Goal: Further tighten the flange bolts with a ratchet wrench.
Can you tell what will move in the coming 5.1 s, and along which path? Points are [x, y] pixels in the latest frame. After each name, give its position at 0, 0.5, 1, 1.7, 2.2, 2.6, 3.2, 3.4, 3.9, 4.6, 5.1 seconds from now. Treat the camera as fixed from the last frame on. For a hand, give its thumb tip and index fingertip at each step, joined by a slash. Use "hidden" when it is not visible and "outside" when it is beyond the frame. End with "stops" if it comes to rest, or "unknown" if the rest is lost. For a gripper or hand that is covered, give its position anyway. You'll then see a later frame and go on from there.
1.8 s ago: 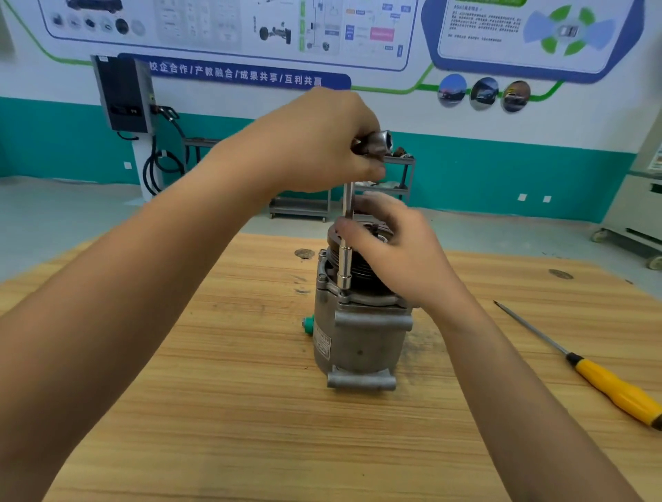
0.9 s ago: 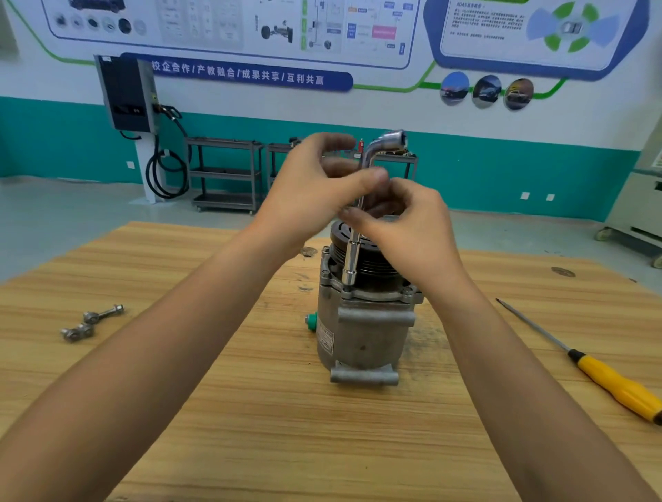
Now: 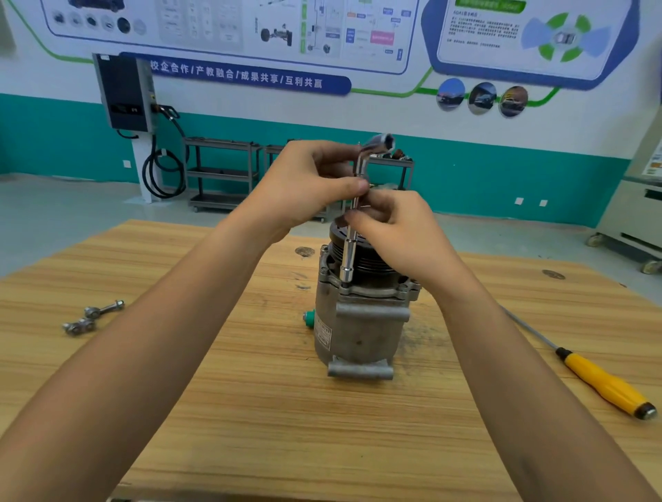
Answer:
left hand: [365, 184]/[371, 153] [368, 187]/[366, 150] [364, 187]/[376, 166] [368, 185]/[371, 156] [367, 189]/[367, 161] [372, 181]/[376, 158] [358, 170]/[362, 125] [360, 176]/[365, 120] [371, 185]/[375, 155] [376, 196]/[370, 181] [361, 190]/[362, 168]
right hand: [344, 210]/[336, 213] [346, 216]/[341, 221] [345, 226]/[339, 216] [344, 223]/[343, 204] [334, 223]/[338, 229] [334, 221]/[338, 218] [328, 219]/[342, 221] [346, 220]/[335, 225] [343, 228]/[335, 230] [336, 225]/[338, 221] [341, 229]/[337, 205]

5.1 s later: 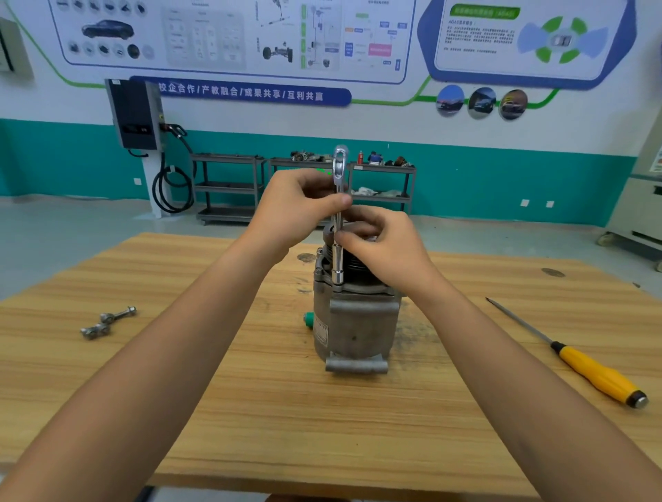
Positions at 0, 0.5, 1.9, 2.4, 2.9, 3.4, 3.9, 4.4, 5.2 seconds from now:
chrome L-shaped socket wrench: [338, 215] [345, 215] [347, 216] [338, 219] [342, 220] [341, 251] [348, 220] hidden hidden
left hand: [348, 194]/[348, 174] [352, 190]/[348, 181] [355, 177]/[352, 179] [370, 193]/[356, 177] [364, 199]/[356, 189] [345, 143]/[348, 163] [382, 146]/[390, 174] [369, 141]/[372, 177] [433, 149]/[418, 184]
right hand: [332, 231]/[328, 209] [330, 214]/[335, 232] [338, 218]/[337, 235] [329, 225]/[328, 240] [333, 222]/[332, 239] [366, 240]/[408, 208] [311, 306]/[407, 267] [318, 300]/[402, 264] [334, 324]/[416, 244]

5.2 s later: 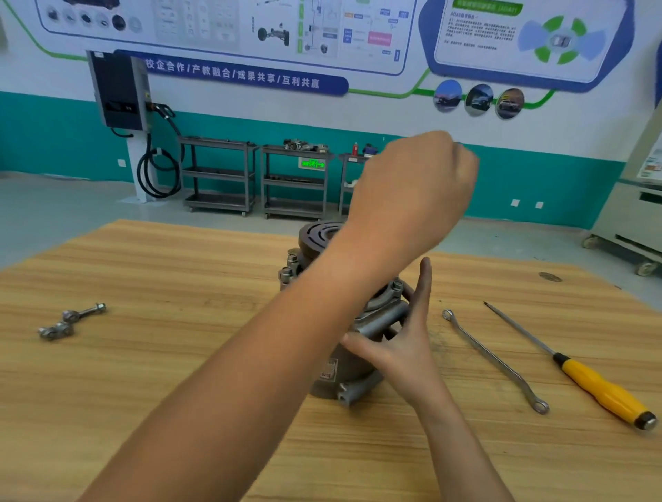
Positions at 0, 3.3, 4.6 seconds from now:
grey metal compressor with pulley: [357, 319] [328, 298] [338, 309]
left hand: [454, 140]/[436, 181] [418, 128]/[420, 176] [369, 138]/[411, 170]
right hand: [328, 336]/[424, 248] [353, 313]/[379, 278] [374, 264]/[395, 286]

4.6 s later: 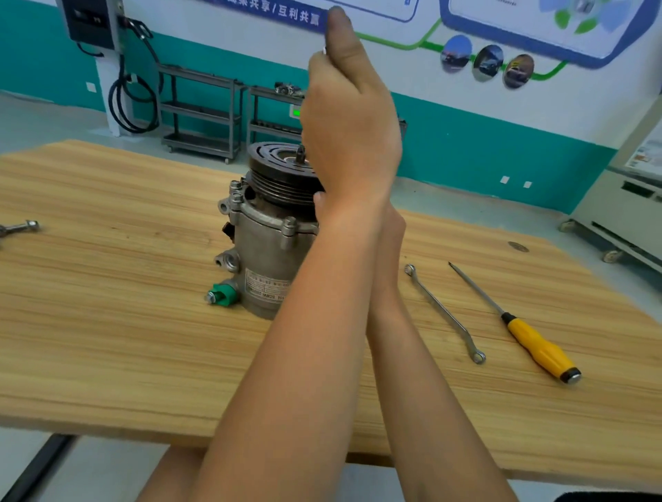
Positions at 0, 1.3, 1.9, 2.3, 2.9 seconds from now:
chrome L-shaped socket wrench: hidden [331, 215] [341, 148] [314, 50] [319, 51]
grey metal compressor with pulley: [279, 238] [282, 215] stops
left hand: [321, 27]/[369, 77] [336, 28]/[354, 61] [359, 19]/[360, 64] [324, 13]/[367, 84] [332, 9]/[369, 95]
right hand: [329, 198]/[343, 218] [322, 181]/[333, 175] [320, 166]/[314, 175] [332, 178]/[336, 197] [360, 75]/[327, 84]

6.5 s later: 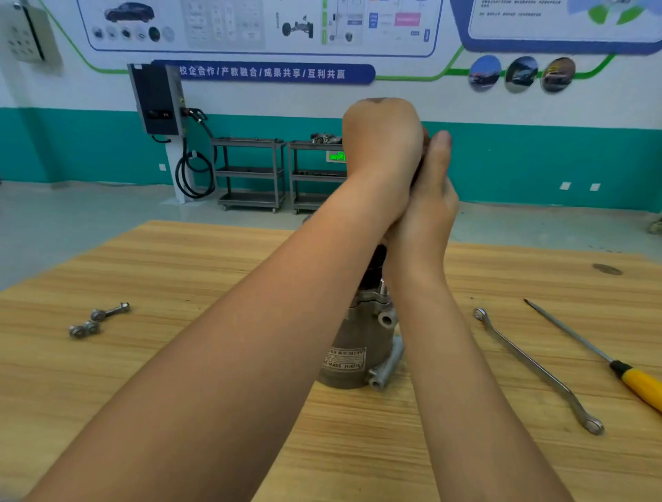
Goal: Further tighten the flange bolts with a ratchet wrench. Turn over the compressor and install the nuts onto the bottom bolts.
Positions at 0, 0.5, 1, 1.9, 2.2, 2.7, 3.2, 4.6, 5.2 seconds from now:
chrome L-shaped socket wrench: hidden [389, 193] [392, 204] [396, 178] [393, 180] [385, 66] [492, 339] [530, 379] [530, 379]
grey metal compressor with pulley: [357, 311] [357, 311] [357, 311] [357, 311] [357, 311] [357, 311] [357, 311] [339, 332] [337, 337]

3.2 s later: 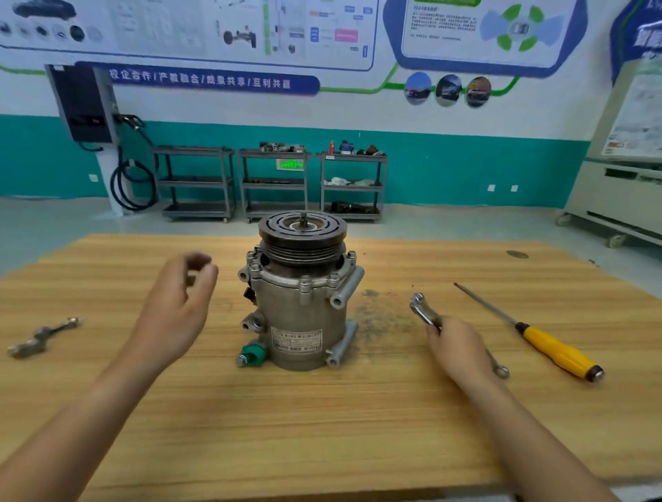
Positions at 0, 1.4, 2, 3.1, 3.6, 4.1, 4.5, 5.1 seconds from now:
chrome L-shaped socket wrench: [426, 315] [451, 338] stops
grey metal compressor with pulley: [300, 293] [298, 315] [297, 317] [292, 282] [303, 269] [293, 288] [315, 289] [315, 291]
left hand: [216, 262]/[216, 251] [272, 378]/[264, 356] [275, 410]/[253, 400] [272, 335]/[251, 342] [283, 303]/[252, 326] [268, 273]/[252, 307] [310, 258]/[278, 288] [283, 311]/[277, 325]
right hand: [432, 323]/[430, 332] [310, 331]/[345, 280] [326, 331]/[375, 254] [335, 248]/[346, 251] [345, 237]/[348, 220] [319, 234]/[322, 231] [365, 256]/[351, 266] [350, 298]/[347, 288]

